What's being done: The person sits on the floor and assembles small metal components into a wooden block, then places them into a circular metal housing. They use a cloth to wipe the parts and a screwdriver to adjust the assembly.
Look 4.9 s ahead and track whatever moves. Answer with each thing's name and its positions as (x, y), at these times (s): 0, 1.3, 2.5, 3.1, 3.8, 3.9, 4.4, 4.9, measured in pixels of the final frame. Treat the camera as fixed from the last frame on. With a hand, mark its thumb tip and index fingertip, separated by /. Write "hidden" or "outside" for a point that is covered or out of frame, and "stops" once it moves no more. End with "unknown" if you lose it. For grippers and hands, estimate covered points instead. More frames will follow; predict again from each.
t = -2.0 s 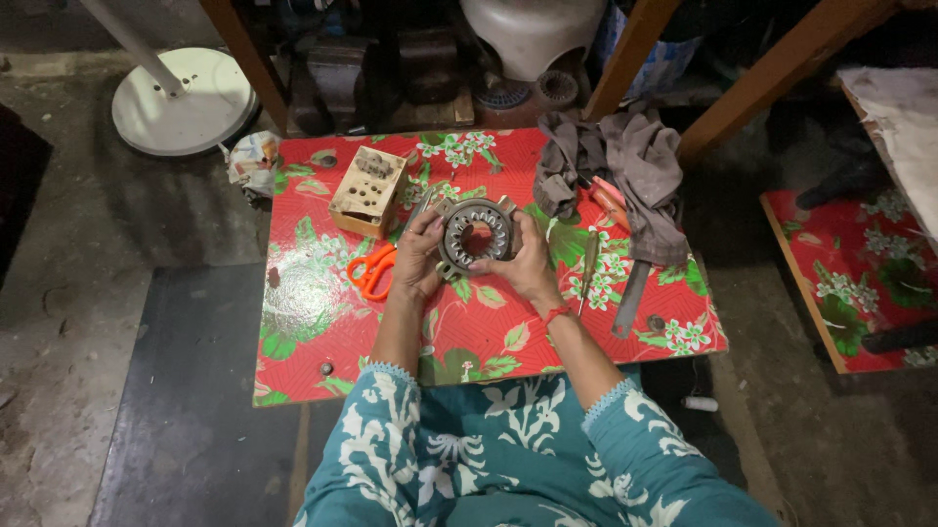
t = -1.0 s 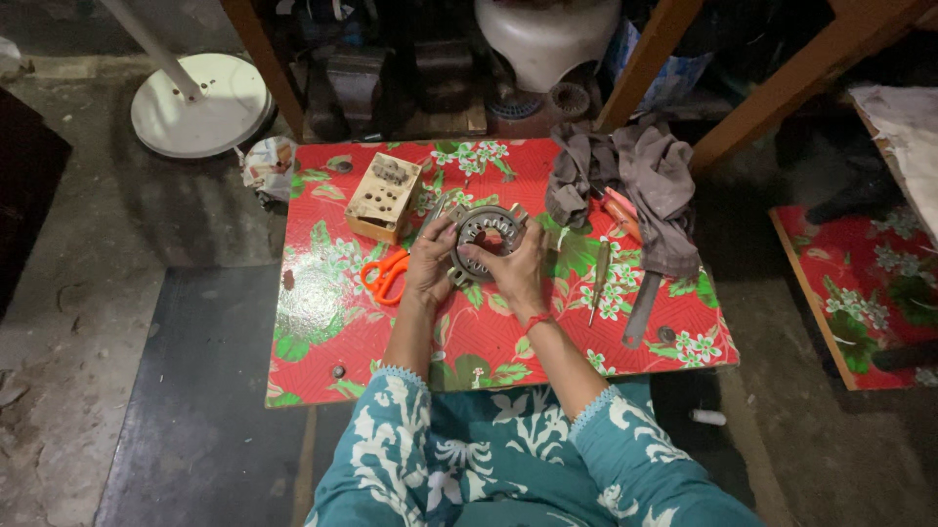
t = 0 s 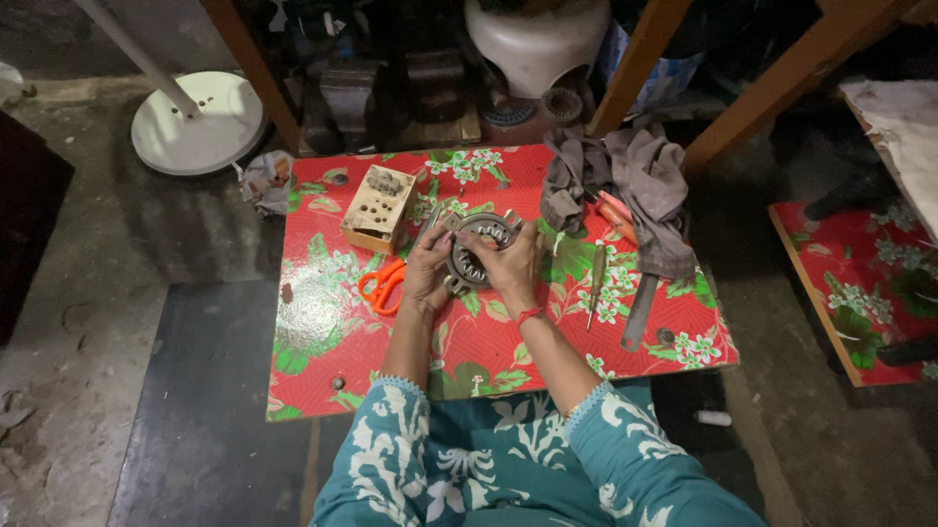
circular metal housing: (481, 250) (485, 253) (495, 258) (491, 275) (481, 269) (483, 269) (489, 280) (492, 267)
small brown sandpaper strip: hidden hidden hidden (532, 253) (539, 224) (510, 241) (499, 251) (511, 238)
left hand: (447, 243)/(448, 224) (451, 243)/(451, 224) (470, 246)/(460, 222) (514, 306)/(465, 255) (491, 295)/(472, 242) (493, 292)/(475, 242) (502, 283)/(465, 254) (487, 285)/(476, 283)
right hand: (461, 239)/(513, 230) (517, 224)/(505, 229) (529, 257)/(532, 249) (505, 281)/(510, 274) (540, 245)/(548, 210) (513, 252)/(508, 224) (489, 247)/(477, 238) (500, 237)/(489, 229)

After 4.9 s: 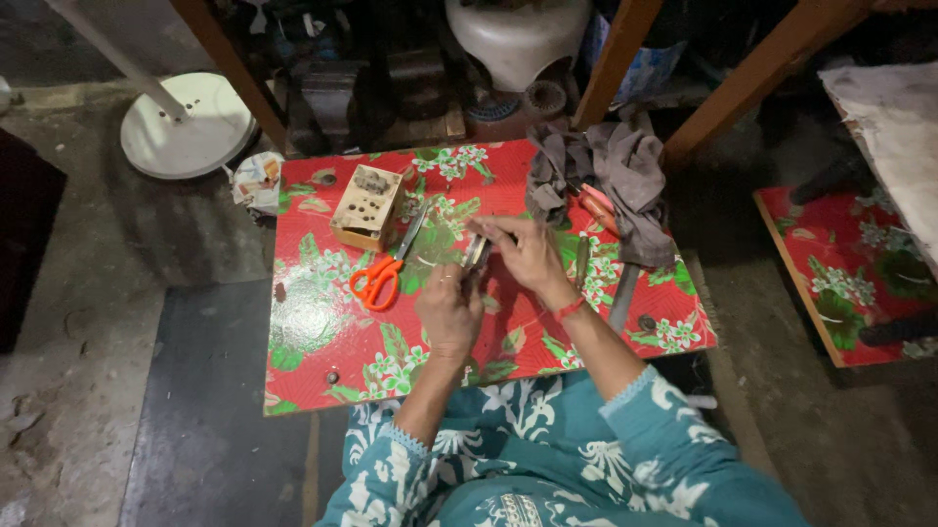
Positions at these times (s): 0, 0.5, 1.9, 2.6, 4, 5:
circular metal housing: (476, 259) (474, 248) (469, 240) (470, 246) (467, 249) (466, 260)
pliers with pink-orange handles: (595, 205) (595, 205) (560, 204) (565, 242) (513, 248) (498, 261)
small brown sandpaper strip: (490, 231) (529, 240) (510, 261) stops
right hand: (481, 230)/(472, 223) (530, 240)/(533, 225) (554, 223)/(570, 206) (564, 261)/(580, 254) (537, 281)/(514, 238) (526, 282)/(501, 249)

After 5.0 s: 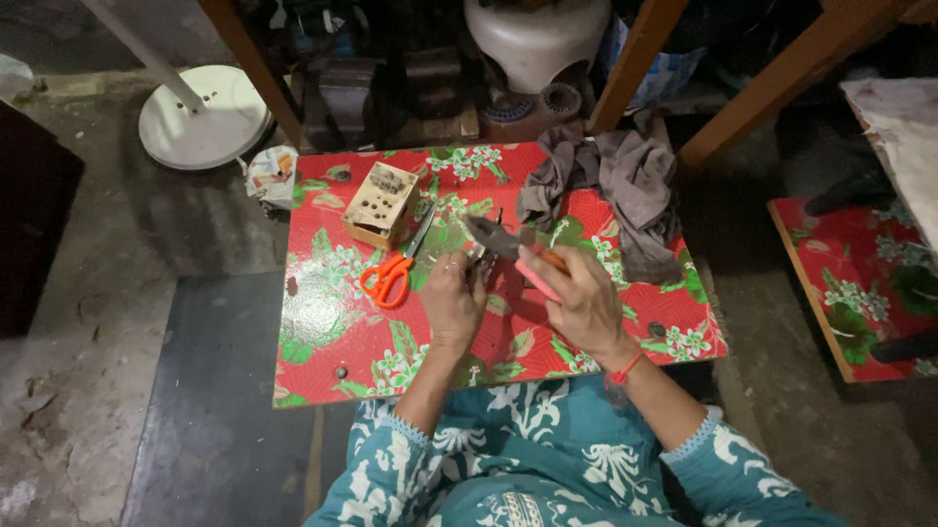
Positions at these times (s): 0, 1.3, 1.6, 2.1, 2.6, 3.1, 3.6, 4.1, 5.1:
circular metal housing: (482, 259) (486, 246) (486, 247) (492, 243) (492, 252) (492, 250) (479, 251) (473, 255) (483, 240)
pliers with pink-orange handles: (522, 261) (535, 240) (534, 243) (573, 238) (589, 272) (589, 272) (589, 272) (562, 244) (532, 260)
left hand: (481, 267)/(469, 261) (480, 267)/(472, 264) (482, 265)/(473, 264) (479, 265)/(467, 264) (478, 270)/(465, 274) (481, 280)/(460, 279) (468, 264)/(454, 260) (469, 271)/(449, 261) (481, 253)/(465, 238)
right hand: (543, 283)/(520, 249) (557, 267)/(533, 228) (554, 275)/(530, 229) (577, 266)/(568, 228) (518, 218)/(503, 210) (511, 228)/(500, 219) (499, 243)/(498, 212) (559, 265)/(574, 231) (539, 303)/(545, 241)

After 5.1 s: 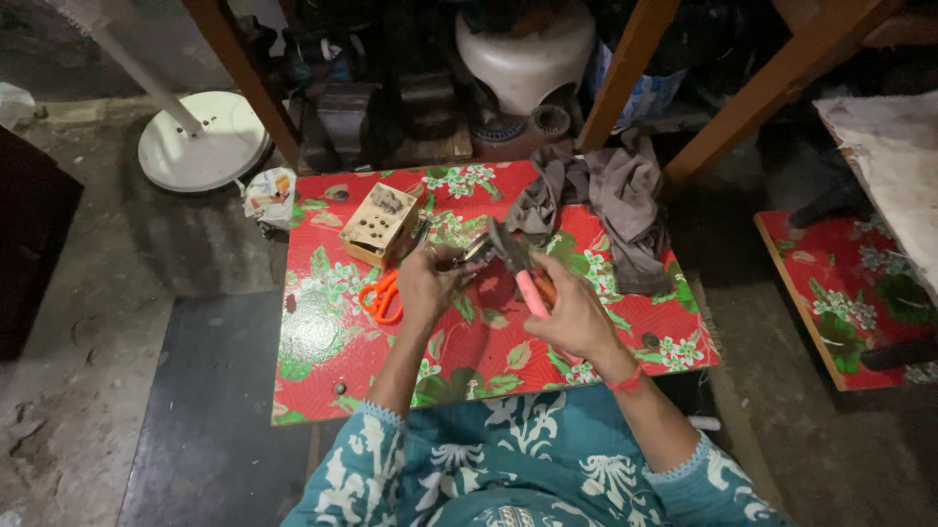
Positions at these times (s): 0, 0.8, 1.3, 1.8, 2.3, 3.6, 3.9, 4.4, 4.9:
pliers with pink-orange handles: (523, 274) (515, 261) (523, 255) (526, 255) (524, 251) (512, 269) (510, 263) (500, 262) (503, 260)
right hand: (533, 317)/(537, 256) (528, 288)/(521, 243) (534, 276)/(529, 230) (541, 274)/(524, 244) (537, 270)/(530, 229) (512, 283)/(506, 260) (511, 282)/(506, 254) (506, 278)/(501, 251) (508, 274)/(506, 252)

